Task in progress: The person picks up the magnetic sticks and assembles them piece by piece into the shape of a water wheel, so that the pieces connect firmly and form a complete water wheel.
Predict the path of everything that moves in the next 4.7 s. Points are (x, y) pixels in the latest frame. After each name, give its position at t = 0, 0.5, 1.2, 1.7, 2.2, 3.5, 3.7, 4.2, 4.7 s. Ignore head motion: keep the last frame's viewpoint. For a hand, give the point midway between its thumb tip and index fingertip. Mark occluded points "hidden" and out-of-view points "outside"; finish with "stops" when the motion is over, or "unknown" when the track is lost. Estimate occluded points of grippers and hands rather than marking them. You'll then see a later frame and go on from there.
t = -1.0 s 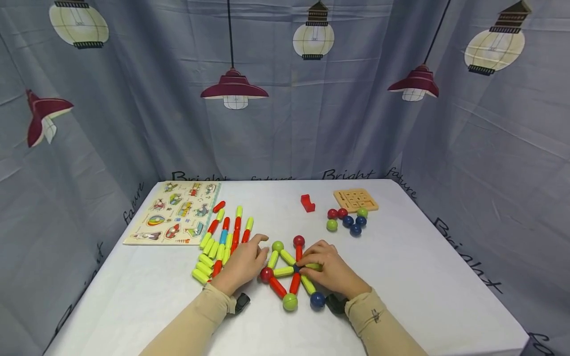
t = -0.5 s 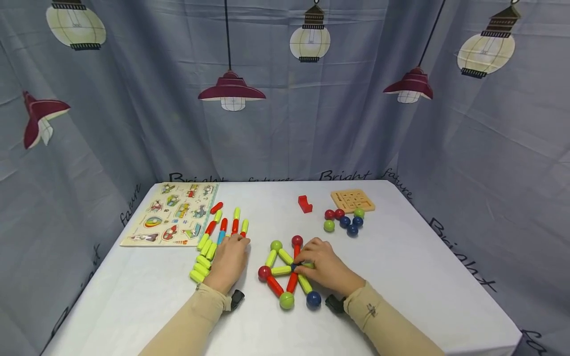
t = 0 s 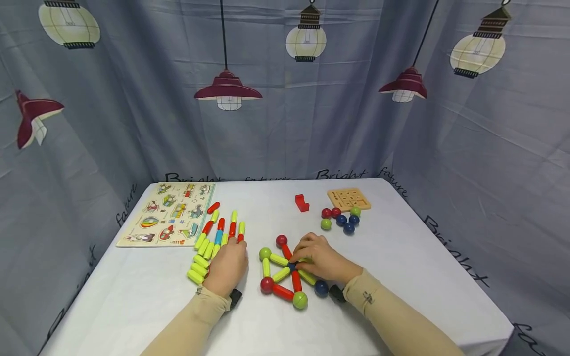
yellow-green magnetic stick: (265, 268) (265, 269) (265, 269) (266, 274) (263, 280) (273, 292) stops
red magnetic stick: (240, 238) (255, 243) (276, 238) (277, 245) (270, 250) (260, 267) stops
red magnetic stick: hidden hidden (239, 239) (239, 239) (239, 239) (243, 236) (246, 237) (257, 238) (269, 239)
yellow-green magnetic stick: (241, 227) (241, 227) (241, 227) (241, 227) (241, 227) (241, 227) (255, 229) (252, 230) (252, 225)
left hand: (248, 256) (264, 246) (282, 238) (284, 247) (275, 247) (248, 240) (247, 242) (251, 242) (274, 242)
right hand: (298, 268) (296, 262) (292, 267) (294, 268) (301, 274) (311, 251) (317, 257) stops

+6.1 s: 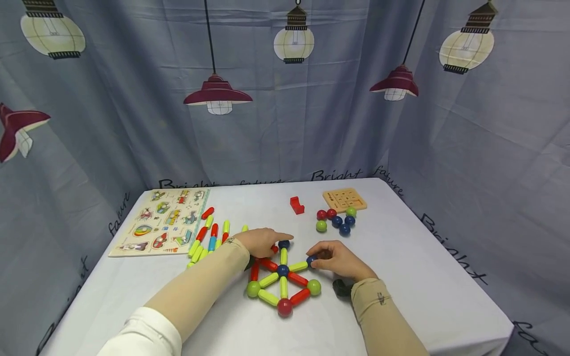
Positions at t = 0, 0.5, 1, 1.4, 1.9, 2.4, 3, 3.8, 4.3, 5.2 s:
yellow-green magnetic stick: (268, 298) (273, 298) (305, 300) (305, 300) (305, 300) (305, 300) (307, 305) (316, 277) stops
red magnetic stick: (254, 271) (252, 275) (273, 302) (273, 302) (273, 302) (273, 302) (274, 304) (300, 303) stops
red magnetic stick: (273, 248) (267, 248) (258, 275) (258, 275) (258, 275) (258, 275) (260, 278) (269, 299) stops
yellow-green magnetic stick: (244, 228) (244, 228) (244, 228) (244, 228) (252, 239) (274, 249) (278, 254) (259, 271) stops
left hand: (289, 248) (278, 247) (255, 247) (248, 244) (256, 243) (279, 253) (283, 257) (244, 243) (236, 241) (243, 246)

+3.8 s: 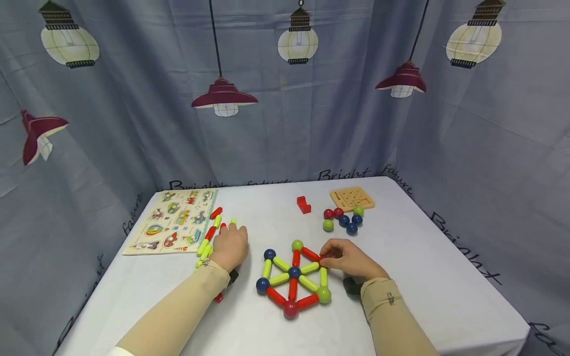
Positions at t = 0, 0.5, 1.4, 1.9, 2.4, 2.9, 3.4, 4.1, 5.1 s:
left hand: (250, 242) (243, 240) (250, 245) (288, 245) (290, 252) (294, 256) (250, 248) (260, 284) (247, 269)

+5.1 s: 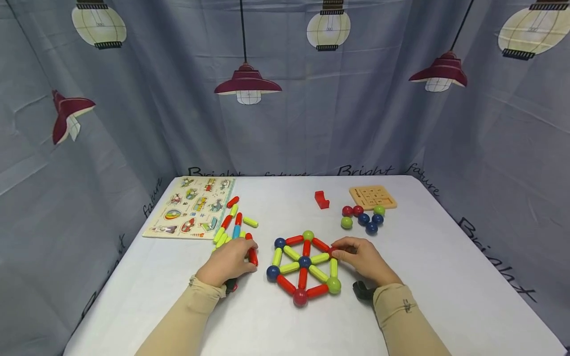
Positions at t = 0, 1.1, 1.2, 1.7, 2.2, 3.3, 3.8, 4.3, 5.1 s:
red magnetic stick: (253, 257) (305, 252) stops
dark blue magnetic ball: (371, 228) (371, 228) (371, 228) (371, 228) (371, 228) (357, 237) (305, 243) (312, 236) (312, 236)
red magnetic stick: (248, 238) (249, 239) (249, 239) (249, 239) (249, 239) (249, 239) (249, 239) (254, 237) (261, 233)
left hand: (262, 262) (309, 259) (311, 259) (308, 254) (286, 243) (286, 242) (286, 243) (269, 235) (271, 242)
right hand: (337, 252) (336, 252) (337, 251) (336, 251) (385, 228) (358, 239) (310, 244) (335, 235) (337, 250)

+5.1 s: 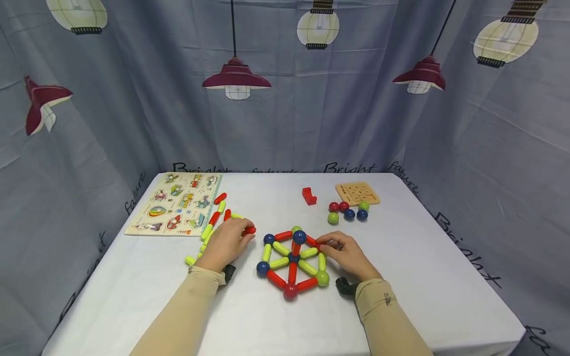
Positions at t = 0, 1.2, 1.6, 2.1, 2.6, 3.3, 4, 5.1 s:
yellow-green magnetic stick: (322, 262) (322, 262) (322, 262) (322, 262) (322, 262) (322, 262) (322, 262) (296, 294)
red magnetic stick: (306, 285) (306, 285) (306, 285) (306, 285) (306, 285) (306, 285) (306, 285) (272, 274)
red magnetic stick: (276, 280) (276, 280) (276, 280) (276, 280) (276, 280) (276, 280) (276, 280) (277, 249)
red magnetic stick: (283, 236) (283, 236) (283, 236) (283, 236) (283, 236) (283, 236) hidden (322, 256)
red magnetic stick: (250, 230) (265, 240) (265, 240) (265, 240) (265, 240) (265, 240) (265, 240) (288, 229)
yellow-green magnetic stick: hidden hidden hidden (252, 219) (259, 227) (274, 228) (283, 232) (297, 233)
left hand: (260, 239) (245, 229) (242, 233) (256, 223) (264, 228) (279, 229) (276, 241) (271, 263)
right hand: (325, 246) (329, 246) (329, 247) (328, 247) (328, 248) (328, 248) (328, 248) (337, 251)

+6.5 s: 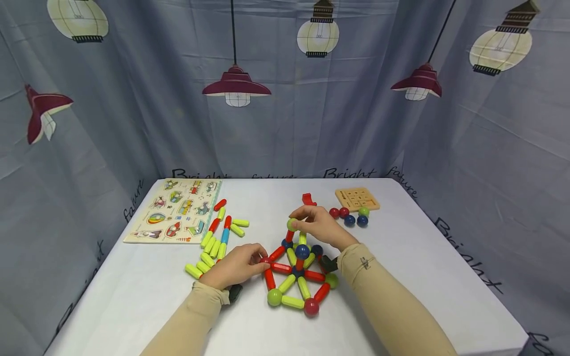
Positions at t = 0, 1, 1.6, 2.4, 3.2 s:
yellow-green magnetic stick: (293, 302) (293, 302) (283, 299) stops
yellow-green magnetic stick: (237, 230) (237, 230) (237, 230) (247, 233) (264, 247)
left hand: (273, 264) (274, 264) (270, 253) (256, 239) unknown
right hand: (296, 221) (305, 221) (326, 250) stops

